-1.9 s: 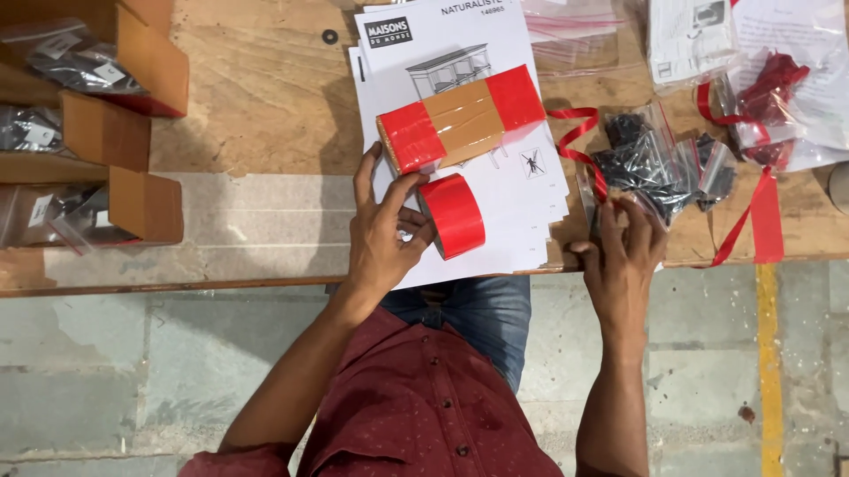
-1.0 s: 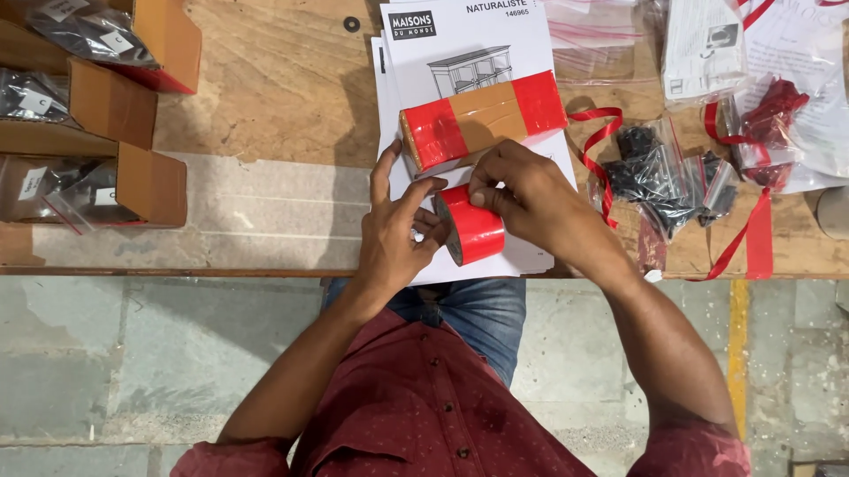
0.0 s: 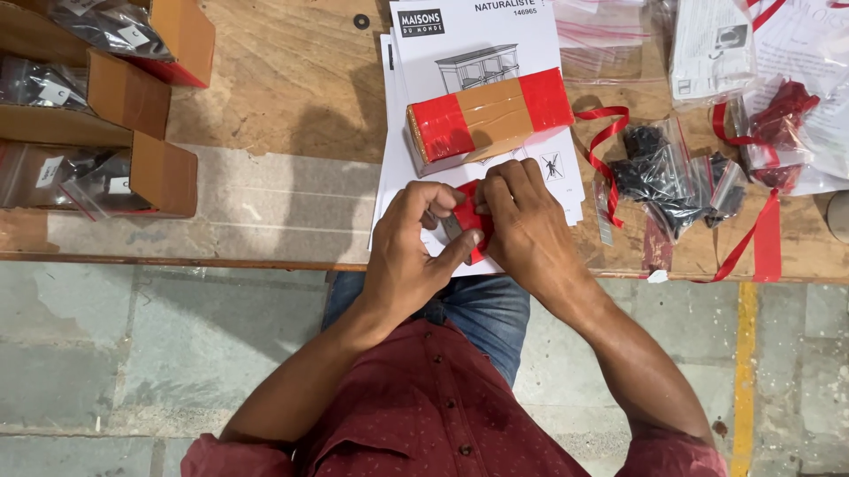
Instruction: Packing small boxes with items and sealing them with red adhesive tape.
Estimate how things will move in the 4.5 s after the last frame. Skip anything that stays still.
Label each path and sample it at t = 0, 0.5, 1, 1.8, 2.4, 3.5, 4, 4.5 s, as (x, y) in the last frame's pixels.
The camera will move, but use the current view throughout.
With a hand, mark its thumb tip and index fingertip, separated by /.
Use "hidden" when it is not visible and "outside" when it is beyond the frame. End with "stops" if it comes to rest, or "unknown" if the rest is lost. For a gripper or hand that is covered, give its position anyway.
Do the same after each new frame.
red tape roll: (467, 223) (466, 225) (457, 223) (456, 254) (471, 255) hidden hidden (460, 196)
sealed cardboard box with red taped ends: (490, 121) (490, 121) (490, 121) (538, 85) (518, 99) hidden hidden hidden
left hand: (477, 234)/(450, 202) (470, 228)/(465, 210) (442, 226)/(440, 223) (426, 253)/(434, 253) (442, 255)/(449, 252) unknown
right hand: (485, 229)/(485, 198) (483, 219)/(485, 204) (470, 242)/(463, 201) (533, 104)/(505, 38) (518, 162)/(546, 77) unknown

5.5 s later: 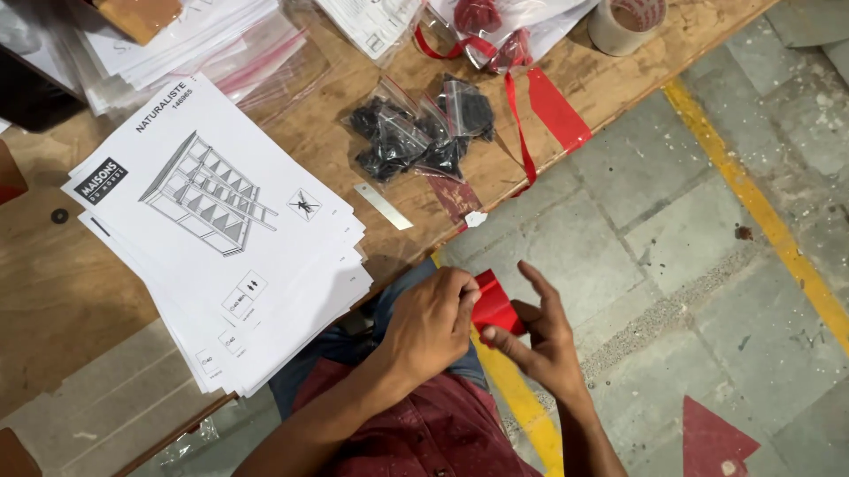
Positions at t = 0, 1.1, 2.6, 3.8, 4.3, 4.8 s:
red tape roll: (495, 306) (596, 194) (591, 186) stops
small white paper scrap: (475, 219) hidden (498, 218) (423, 304) (404, 306) (414, 300)
left hand: (473, 294)/(467, 292) (535, 139)/(535, 125) (446, 370)/(475, 359) (414, 312)/(421, 297) (395, 311)/(397, 295) (400, 317)/(405, 295)
right hand: (485, 337)/(523, 265) (577, 178)/(610, 150) (506, 221)/(505, 227) (432, 325)/(424, 309) (423, 329)/(403, 309) (432, 309)/(432, 294)

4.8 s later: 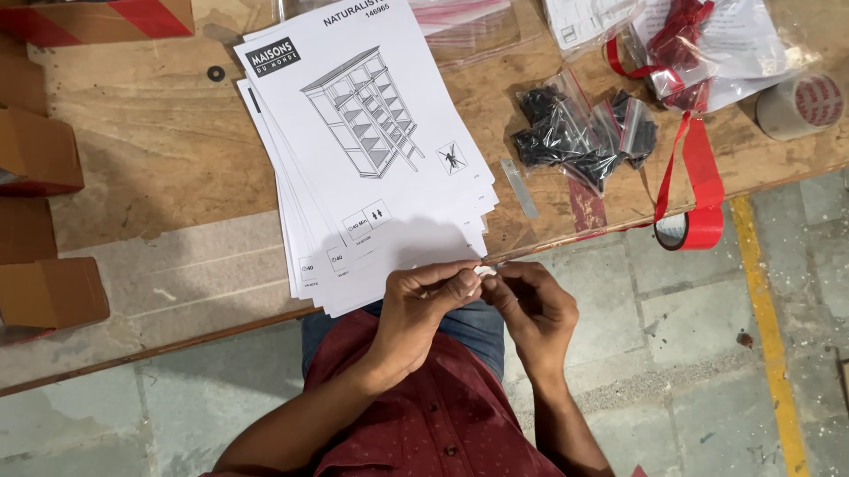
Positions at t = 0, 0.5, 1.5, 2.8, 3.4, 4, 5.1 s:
Naturaliste instruction manual: (362, 130) (362, 130) (362, 130) (362, 130) (366, 133) (357, 206) (348, 210)
left hand: (465, 282)/(474, 264) (472, 289)/(483, 272) (473, 309)/(479, 305) (296, 126)/(285, 95) (276, 48)/(263, 42) (338, 265)/(364, 273) (311, 218)/(267, 191)
right hand: (491, 287)/(497, 273) (492, 285)/(493, 269) (502, 303)/(487, 303) (578, 346)/(590, 316) (552, 331)/(565, 308) (547, 321)/(556, 302) (410, 145)/(428, 149)

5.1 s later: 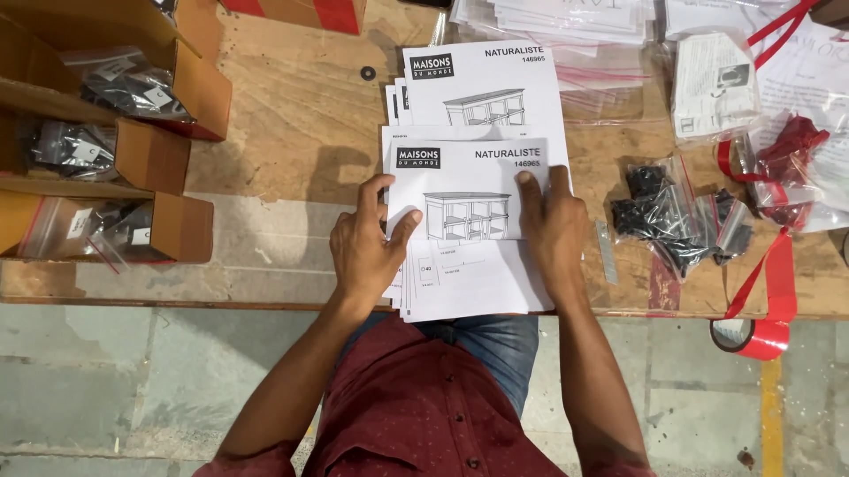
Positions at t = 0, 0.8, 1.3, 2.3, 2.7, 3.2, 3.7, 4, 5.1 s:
Naturaliste instruction manual: (470, 219) (465, 207) (464, 208) (458, 209) (461, 211) (465, 215) (461, 210) (457, 224) (528, 224)
left hand: (419, 214)/(389, 178) (412, 200)/(406, 192) (412, 200)/(406, 192) (407, 203)/(404, 191) (425, 218)/(454, 183) (458, 281)/(441, 204) (507, 314)/(488, 234) (429, 295)/(400, 235) (463, 215)/(478, 211)
right hand: (525, 177)/(536, 184) (526, 199)/(535, 209) (531, 219)/(538, 188) (462, 234)/(452, 193) (449, 234)/(446, 192) (494, 234)/(494, 187) (503, 236)/(510, 189) (499, 238)/(502, 194) (558, 223)/(559, 201)

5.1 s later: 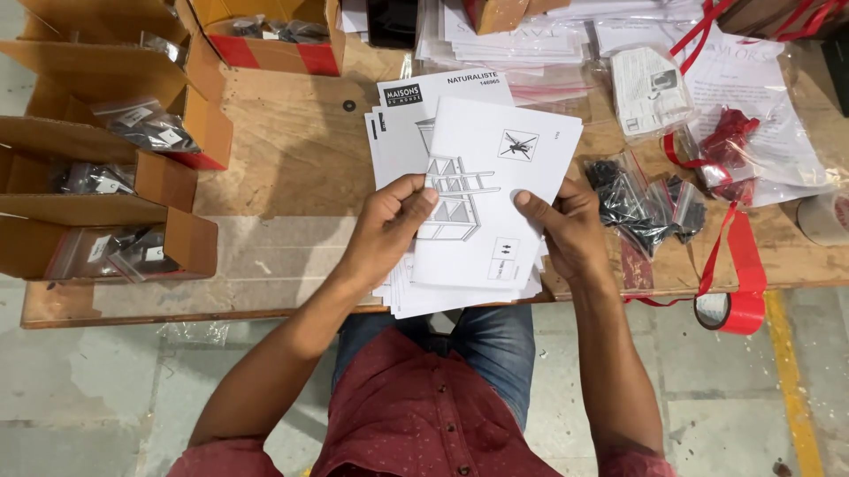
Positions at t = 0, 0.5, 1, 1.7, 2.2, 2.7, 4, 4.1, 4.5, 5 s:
Naturaliste instruction manual: (491, 195) (472, 229) (465, 234) (464, 230) (469, 231) (470, 230) (468, 234) stops
left hand: (437, 196)/(450, 194) (413, 205)/(430, 190) (419, 225)/(445, 219) (408, 207)/(449, 192) (416, 213)/(437, 202) (410, 219)/(434, 208) (411, 220)/(428, 214) (414, 222)/(429, 216) (409, 223)/(425, 212) (408, 231)/(425, 219)
right hand: (520, 199)/(519, 183) (493, 211)/(488, 197) (513, 222)/(464, 211) (509, 227)/(462, 205) (498, 223)/(469, 199) (499, 224)/(468, 199) (524, 239)/(475, 215) stops

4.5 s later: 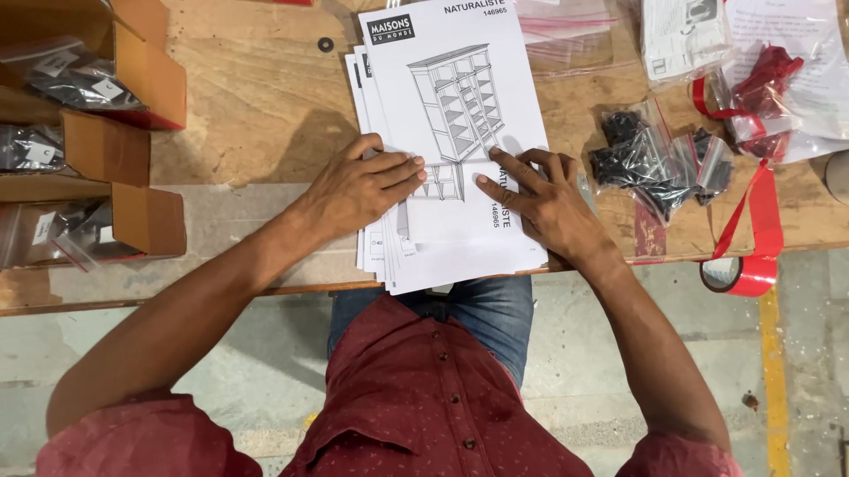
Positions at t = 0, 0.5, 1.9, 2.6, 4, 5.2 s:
Naturaliste instruction manual: (463, 203) (466, 206) (466, 207) (457, 206) (445, 211) (648, 257)
left hand: (401, 191)/(420, 178) (401, 201)/(419, 187) (389, 215)/(419, 179) (390, 212)/(424, 172) (340, 118)/(336, 109) (416, 244)/(414, 231)
right hand: (525, 207)/(477, 182) (525, 207)/(480, 182) (518, 216)/(479, 186) (499, 207)/(479, 156) (468, 222)/(466, 219) (649, 279)/(643, 260)

